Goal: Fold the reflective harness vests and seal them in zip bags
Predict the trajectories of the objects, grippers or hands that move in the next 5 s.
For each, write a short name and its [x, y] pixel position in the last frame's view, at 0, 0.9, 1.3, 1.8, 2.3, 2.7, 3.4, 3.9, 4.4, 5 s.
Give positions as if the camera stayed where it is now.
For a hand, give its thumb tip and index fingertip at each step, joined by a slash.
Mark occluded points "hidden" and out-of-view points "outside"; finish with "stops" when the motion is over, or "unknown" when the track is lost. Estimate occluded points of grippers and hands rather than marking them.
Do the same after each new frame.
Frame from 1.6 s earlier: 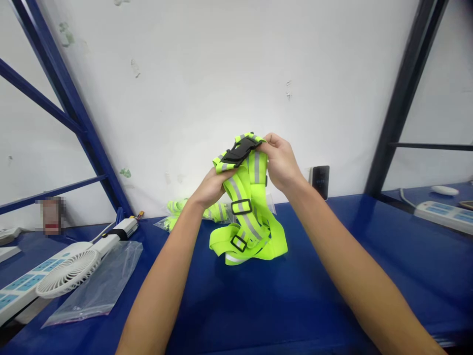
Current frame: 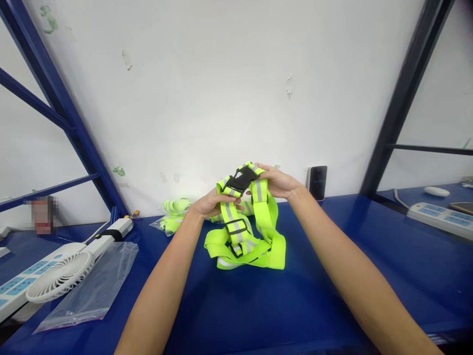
neon yellow reflective harness vest: [246, 219] [243, 217] [243, 218] [243, 223] [242, 222] [241, 222] [240, 218] [241, 224] stops
left hand: [237, 201]/[242, 192] [229, 179]/[234, 179] [235, 179]/[232, 184] [230, 179]/[232, 183] [237, 182]/[238, 184] [231, 180]/[238, 175] [241, 176]/[224, 150] [229, 186]/[235, 161] [240, 189]/[239, 163] [238, 196]/[247, 174]
right hand: [254, 179]/[247, 170] [251, 174]/[249, 173] [246, 175]/[248, 174] [249, 178]/[246, 180] [241, 180]/[244, 179] [238, 175]/[236, 181] [251, 166]/[249, 172] [246, 175]/[243, 178] stops

